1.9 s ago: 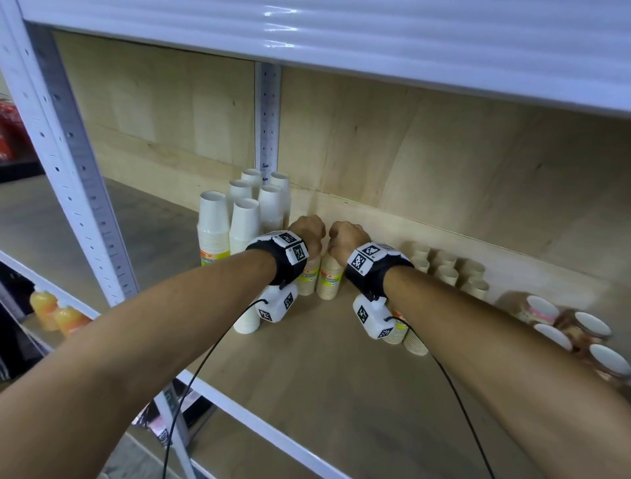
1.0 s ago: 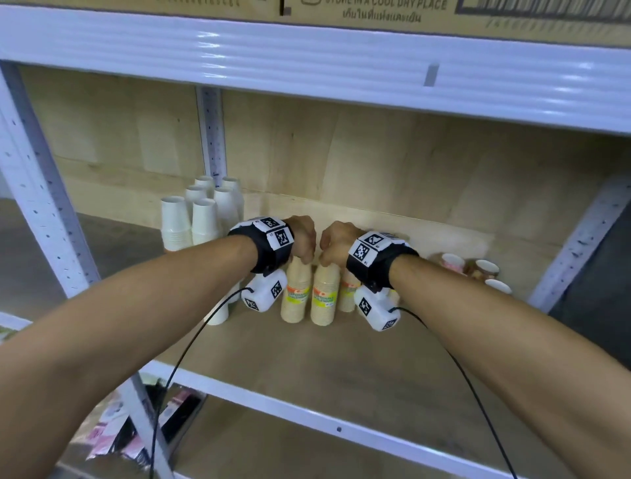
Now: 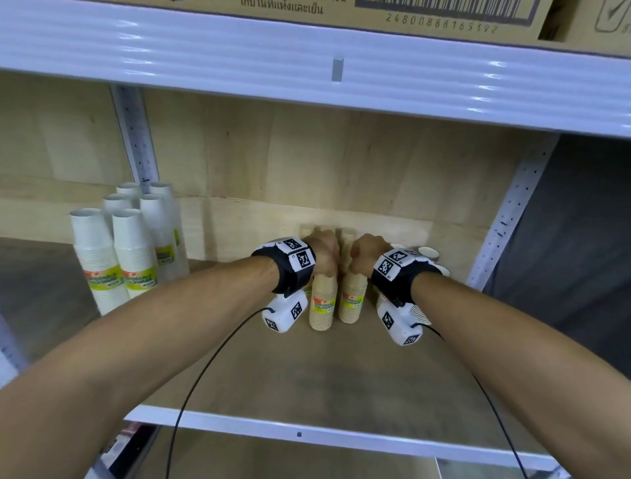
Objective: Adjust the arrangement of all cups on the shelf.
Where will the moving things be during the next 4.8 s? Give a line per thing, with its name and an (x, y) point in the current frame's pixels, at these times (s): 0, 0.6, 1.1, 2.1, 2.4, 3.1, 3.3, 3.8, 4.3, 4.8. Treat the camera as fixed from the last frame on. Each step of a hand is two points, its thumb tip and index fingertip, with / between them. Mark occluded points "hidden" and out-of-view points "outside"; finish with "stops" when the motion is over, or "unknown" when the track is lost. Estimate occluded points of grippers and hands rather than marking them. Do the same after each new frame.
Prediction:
tall white cup stack: (100, 265) (100, 265) (100, 265) (100, 265) (100, 265) (102, 287) (133, 276) (211, 239) (235, 226) (235, 224)
tall white cup stack: (137, 259) (137, 259) (137, 259) (137, 259) (137, 259) (135, 285) (167, 280) (240, 242) (257, 227) (256, 226)
left hand: (329, 272)/(332, 263) (333, 271)/(335, 266) (333, 258)/(330, 252) (103, 191)/(100, 189) (103, 213)/(100, 204) (112, 221)/(113, 209) (146, 206)/(145, 196) (219, 188)/(217, 180) (243, 189)/(241, 174) (243, 185)/(246, 183)
right hand: (351, 264)/(354, 263) (347, 258)/(348, 259) (344, 244)/(343, 244) (108, 196)/(137, 203) (101, 219)/(127, 211) (123, 220)/(138, 213) (158, 211)/(171, 203) (234, 194)/(248, 185) (258, 187)/(267, 178) (260, 184)/(266, 178)

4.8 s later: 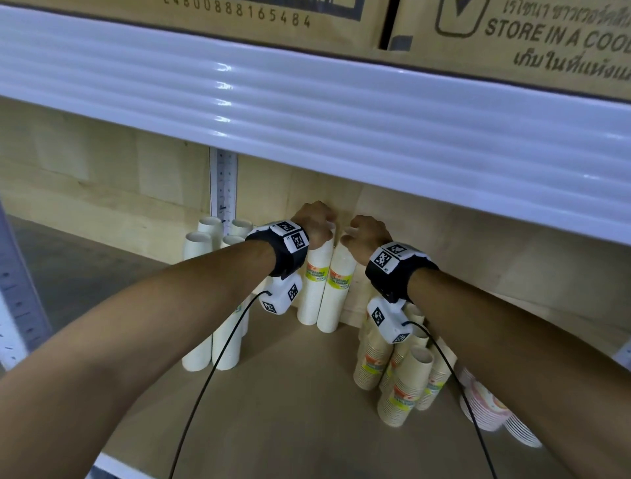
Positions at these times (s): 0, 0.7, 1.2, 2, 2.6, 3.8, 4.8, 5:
tall white cup stack: (197, 311) (197, 311) (197, 311) (193, 313) (236, 318) (297, 295) (231, 340) (231, 340)
tall white cup stack: (229, 321) (229, 321) (229, 321) (215, 321) (263, 328) (323, 303) (296, 332) (296, 332)
left hand: (327, 232)/(329, 230) (309, 199)/(308, 183) (225, 208)/(212, 206) (206, 246)/(208, 233) (261, 242)/(263, 232) (324, 237)/(326, 224) (247, 198)/(247, 185) (227, 206)/(223, 189)
right hand: (346, 234)/(351, 227) (302, 217)/(312, 202) (225, 230)/(244, 230) (222, 249)/(234, 241) (274, 247)/(283, 234) (337, 245)/(341, 235) (265, 211)/(276, 202) (233, 220)/(254, 197)

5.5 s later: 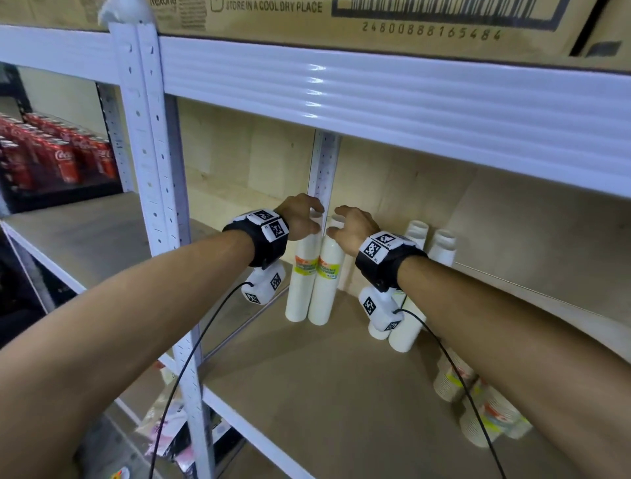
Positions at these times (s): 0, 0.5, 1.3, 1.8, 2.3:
tall white cup stack: (303, 273) (305, 274) (367, 297) (389, 304) (389, 306)
tall white cup stack: (327, 275) (331, 279) (405, 316) (432, 326) (433, 328)
left hand: (319, 226)/(323, 210) (323, 227)/(327, 210) (392, 245)/(397, 233) (412, 257)/(421, 244) (411, 262)/(420, 246)
right hand: (329, 228)/(337, 210) (338, 229)/(343, 215) (404, 249)/(412, 233) (426, 266)/(434, 250) (429, 270)/(435, 254)

